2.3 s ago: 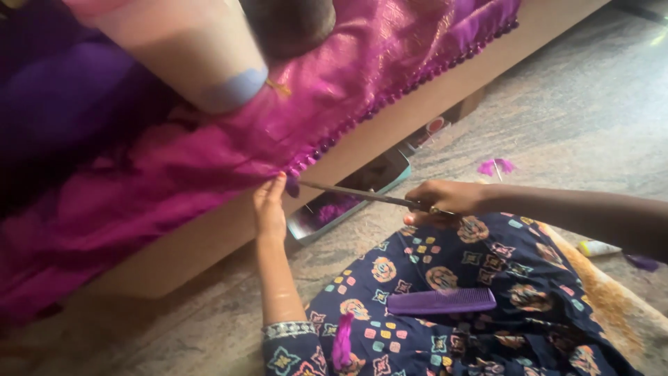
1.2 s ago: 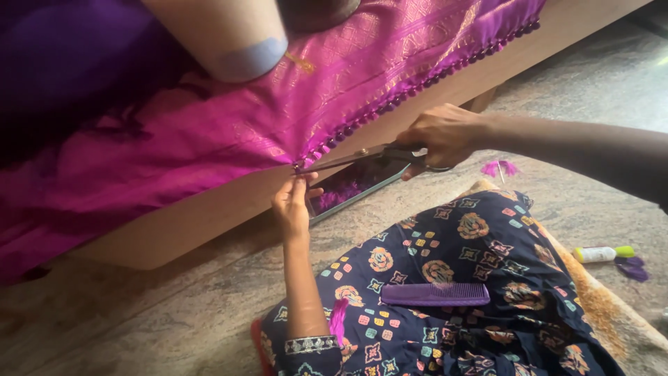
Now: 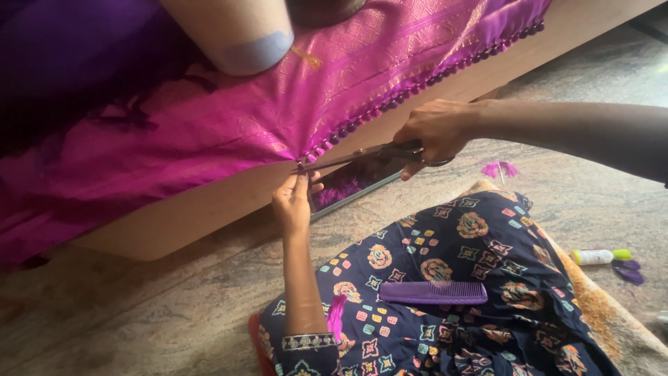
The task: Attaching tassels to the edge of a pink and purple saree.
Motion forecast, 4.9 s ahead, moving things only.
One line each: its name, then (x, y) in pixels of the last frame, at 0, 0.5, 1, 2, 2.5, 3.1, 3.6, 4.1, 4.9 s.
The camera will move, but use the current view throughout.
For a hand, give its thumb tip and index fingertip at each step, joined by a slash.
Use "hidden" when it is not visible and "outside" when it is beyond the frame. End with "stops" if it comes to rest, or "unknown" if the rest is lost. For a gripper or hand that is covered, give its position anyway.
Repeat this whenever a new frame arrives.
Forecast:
metal scissors with black handles: (367, 154) (371, 155) (414, 197) hidden hidden hidden hidden hidden hidden
pink and purple saree: (292, 110) (294, 113) (271, 99) (271, 99) (271, 99) (254, 104) (243, 107) (243, 107) (255, 104)
left hand: (302, 171)/(313, 169) (302, 172)/(312, 169) (297, 176)/(307, 175) (305, 202)/(308, 200) (294, 200)/(294, 206) (289, 161)/(292, 158) (292, 165)/(293, 162) (290, 161)/(291, 159) (285, 154)/(290, 151)
right hand: (405, 181)/(419, 154) (410, 184)/(413, 161) (425, 228)/(428, 214) (339, 231)/(345, 243) (367, 273)/(366, 284) (344, 313)/(347, 311) (314, 153)/(313, 150) (314, 169)/(316, 167) (346, 121)/(340, 123)

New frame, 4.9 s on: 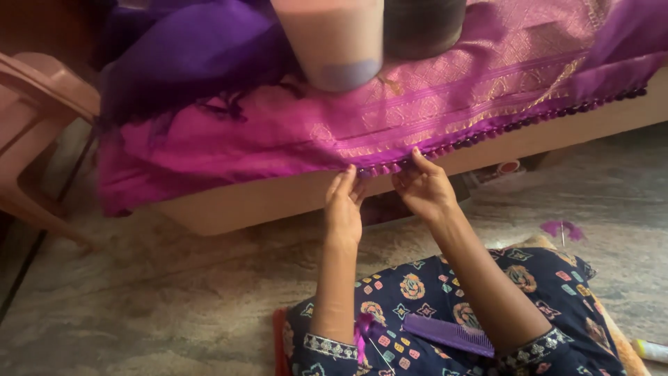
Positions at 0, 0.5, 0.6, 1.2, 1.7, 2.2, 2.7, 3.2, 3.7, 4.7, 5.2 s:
pink and purple saree: (342, 125) (344, 125) (344, 125) (352, 123) (349, 125) (350, 130) (346, 131) (350, 136) (342, 141) (344, 146) (349, 151)
left hand: (350, 170)/(355, 168) (357, 172)/(360, 167) (362, 171)/(366, 167) (361, 168)/(366, 165) (377, 164)/(383, 164) (372, 176)/(371, 185) (382, 174)/(389, 182) (356, 181)/(362, 172) (387, 180)/(392, 181) (377, 193)/(383, 188) (386, 184)/(410, 177)
right hand: (417, 149)/(410, 150) (414, 150)/(410, 150) (412, 151)/(409, 150) (390, 164)/(388, 162) (417, 165)/(414, 163) (393, 175)/(393, 170) (439, 150)/(435, 151) (496, 130)/(490, 131) (584, 119)/(578, 121) (634, 118)/(627, 116) outside

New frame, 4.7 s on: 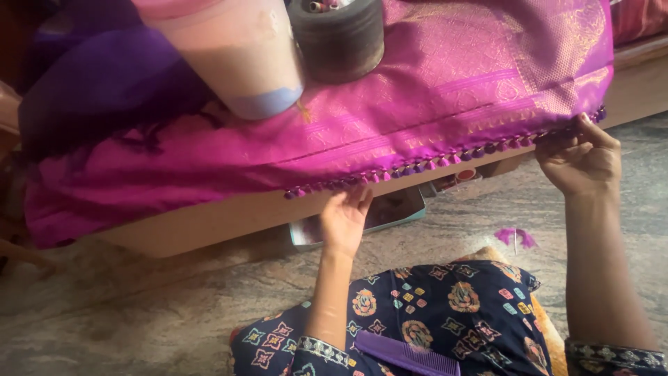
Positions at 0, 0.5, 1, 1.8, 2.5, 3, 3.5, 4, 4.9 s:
pink and purple saree: (286, 153) (285, 159) (221, 162) stops
dark purple thread bundle: hidden hidden (614, 354) (614, 354) hidden hidden (369, 288) (332, 268) (313, 261)
thin metal needle: hidden hidden hidden hidden hidden hidden (374, 269) (341, 246) (333, 237)
left hand: (342, 195)/(347, 189) (344, 186)/(368, 179) (366, 233)/(385, 216) (358, 325)/(360, 314) (288, 319)/(290, 307) (331, 336)/(342, 323) (357, 305)/(364, 304) (317, 274)/(326, 277) (297, 251)/(308, 261)
right hand: (585, 115)/(579, 113) (639, 108)/(626, 98) (663, 204)/outside (631, 365)/(628, 354) unknown

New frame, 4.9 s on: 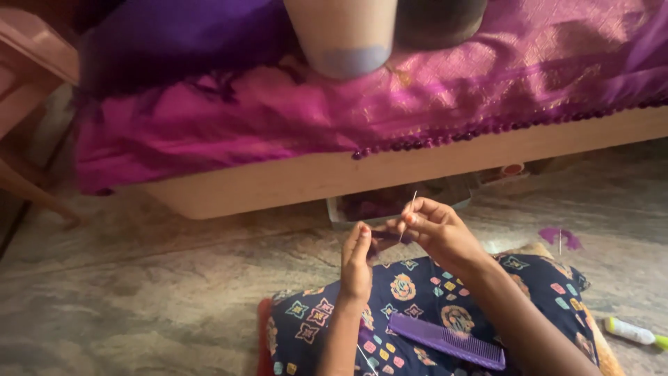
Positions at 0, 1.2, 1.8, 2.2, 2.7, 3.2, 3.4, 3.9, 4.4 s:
pink and purple saree: (350, 111) (357, 120) (364, 118) (366, 118) (368, 120) (369, 118) (369, 118) (374, 119) (375, 117)
dark purple thread bundle: (381, 238) (374, 203) (369, 205) (367, 209) (380, 204) hidden hidden hidden hidden
left hand: (365, 227)/(374, 239) (358, 165)/(360, 170) (360, 163)/(365, 166) (363, 163)/(365, 171) (365, 164)/(370, 172) (365, 164)/(367, 175) (365, 164)/(368, 173) (369, 165)/(368, 171) (373, 163)/(373, 169)
right hand: (410, 217)/(407, 217) (373, 180)/(369, 178) (371, 176)/(366, 172) (374, 180)/(370, 173) (378, 178)/(375, 176) (378, 178)/(375, 175) (377, 177)/(374, 174) (380, 178)/(375, 173) (384, 182)/(380, 178)

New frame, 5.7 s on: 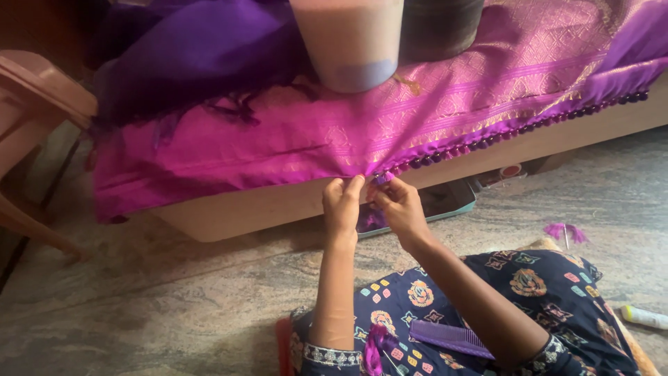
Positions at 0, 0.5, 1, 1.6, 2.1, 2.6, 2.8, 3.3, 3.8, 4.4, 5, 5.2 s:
pink and purple saree: (357, 132) (358, 135) (358, 135) (357, 137) (352, 135) (350, 137) (347, 135) (354, 135) (341, 132) stops
left hand: (359, 176)/(359, 188) (360, 179)/(360, 189) (360, 181)/(362, 182) (358, 164)/(372, 175) (350, 164)/(366, 173) (349, 164)/(362, 172) (348, 165)/(361, 179) (363, 179)/(364, 165) (357, 168)/(362, 156) (353, 174)/(361, 162) (356, 173)/(361, 156) (358, 174)/(366, 164)
right hand: (372, 191)/(370, 189) (373, 191)/(368, 187) (375, 183)/(379, 170) (374, 184)/(366, 183) (369, 181)/(360, 184) (368, 181)/(357, 184) (366, 178)/(356, 181) (373, 168)/(373, 163) (363, 155)/(357, 148) (363, 148)/(358, 140) stops

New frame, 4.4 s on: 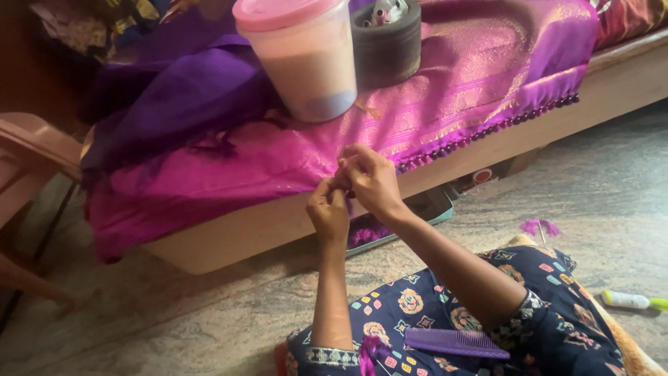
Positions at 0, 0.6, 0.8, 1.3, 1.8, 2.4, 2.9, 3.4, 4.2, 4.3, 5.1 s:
pink and purple saree: (324, 151) (322, 151) (322, 151) (320, 154) (320, 153) (319, 152) (314, 138) stops
purple plastic comb: (456, 344) (456, 344) (456, 344) (456, 344) (456, 344) (456, 344) (456, 344) (456, 344) (456, 344) (456, 344) (458, 255)
dark purple thread bundle: (350, 203) (352, 208) (351, 206) (349, 199) (345, 185) (350, 197) (342, 183) stops
thin metal needle: hidden hidden hidden hidden (350, 153) (372, 197) (386, 224) (532, 228) (569, 261) (568, 258) (573, 243)
left hand: (338, 188)/(345, 176) (341, 187)/(344, 171) (343, 187)/(349, 177) (338, 187)/(348, 175) (339, 193)/(351, 181) (341, 198)/(331, 172) (336, 208)/(313, 180) (319, 296)/(317, 285) (325, 304)/(320, 299) (325, 303)/(320, 300) (326, 291)/(319, 289)
right hand: (345, 163)/(340, 157) (347, 161)/(342, 157) (347, 160)/(341, 159) (351, 164)/(346, 159) (358, 151)/(355, 146) (371, 186)/(367, 183) (397, 220)/(397, 218) (530, 243)/(527, 240) (583, 261)/(581, 260) (585, 257)/(582, 257) (458, 328)/(442, 302)

